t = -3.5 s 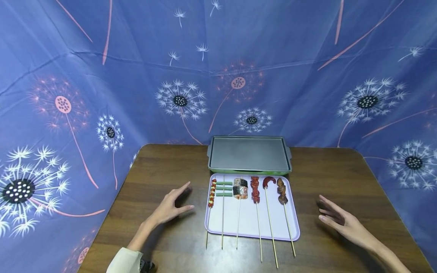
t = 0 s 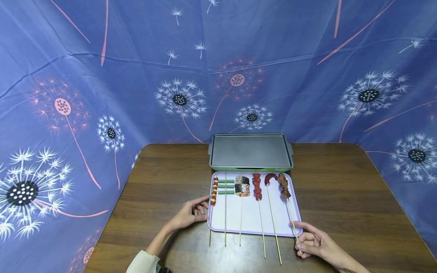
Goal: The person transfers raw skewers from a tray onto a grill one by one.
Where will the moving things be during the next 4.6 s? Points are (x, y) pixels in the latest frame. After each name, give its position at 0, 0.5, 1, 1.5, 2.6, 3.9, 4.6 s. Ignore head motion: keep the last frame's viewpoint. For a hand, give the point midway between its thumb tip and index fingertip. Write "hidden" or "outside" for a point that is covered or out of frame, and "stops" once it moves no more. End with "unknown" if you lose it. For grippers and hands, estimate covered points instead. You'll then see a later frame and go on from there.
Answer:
brown meat skewer: (287, 204) (295, 202) (306, 197) (304, 184) (284, 169) (283, 160) (282, 160)
right hand: (301, 239) (308, 238) (318, 230) (314, 215) (294, 195) (292, 184) (294, 205)

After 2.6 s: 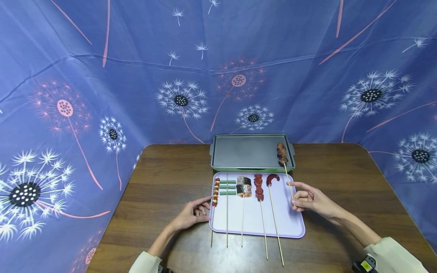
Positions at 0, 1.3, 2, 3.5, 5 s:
brown meat skewer: (286, 170) (285, 161) stops
right hand: (296, 195) (294, 185) (296, 206) (285, 243) (284, 247)

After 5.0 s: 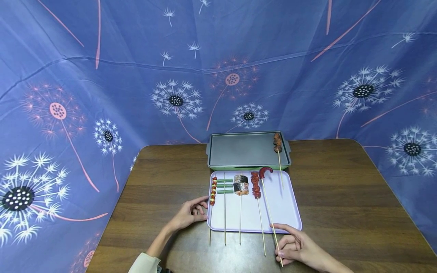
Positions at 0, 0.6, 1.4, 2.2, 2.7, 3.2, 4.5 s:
curved red octopus tentacle skewer: (268, 210) (267, 199) (267, 176) (265, 165) (269, 165) (268, 165) (267, 162)
right hand: (281, 243) (278, 230) (275, 203) (273, 188) (277, 188) (276, 186) (277, 182)

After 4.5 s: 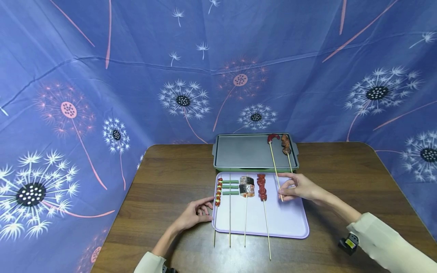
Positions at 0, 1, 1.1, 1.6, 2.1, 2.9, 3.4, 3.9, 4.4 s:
red meat skewer: (264, 208) (264, 208) (264, 208) (264, 208) (264, 208) (265, 208) (265, 206) (265, 203) (264, 194)
right hand: (284, 185) (286, 219) (284, 224) (278, 232) (275, 235) (273, 235) (274, 237) (273, 237) (270, 225)

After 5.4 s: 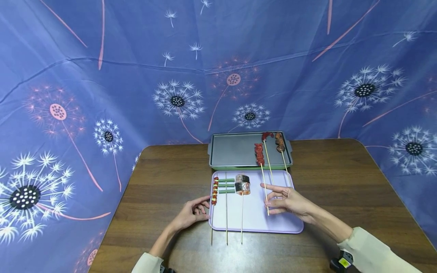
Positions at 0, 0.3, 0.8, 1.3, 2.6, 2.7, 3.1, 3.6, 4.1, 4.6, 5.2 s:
red meat skewer: (263, 174) (261, 168) (260, 162) (259, 159) stops
left hand: (214, 209) (214, 209) (214, 210) (214, 210) (214, 210) (214, 210) (213, 210) (214, 210) (214, 210) (214, 209) (213, 225)
right hand: (269, 196) (267, 190) (266, 181) (267, 179) (273, 178) (275, 180) (296, 194) (310, 204) (306, 206) stops

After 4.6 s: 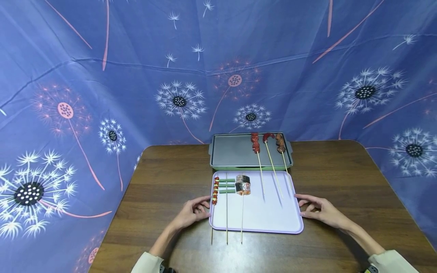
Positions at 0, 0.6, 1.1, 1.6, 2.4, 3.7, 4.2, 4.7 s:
red and white sausage skewer: (214, 204) (214, 204) (214, 204) (214, 205) (213, 204) (214, 173) (215, 163) (216, 161)
left hand: (214, 209) (214, 224) (217, 228) (217, 228) (214, 232) (216, 196) (218, 182) (219, 178)

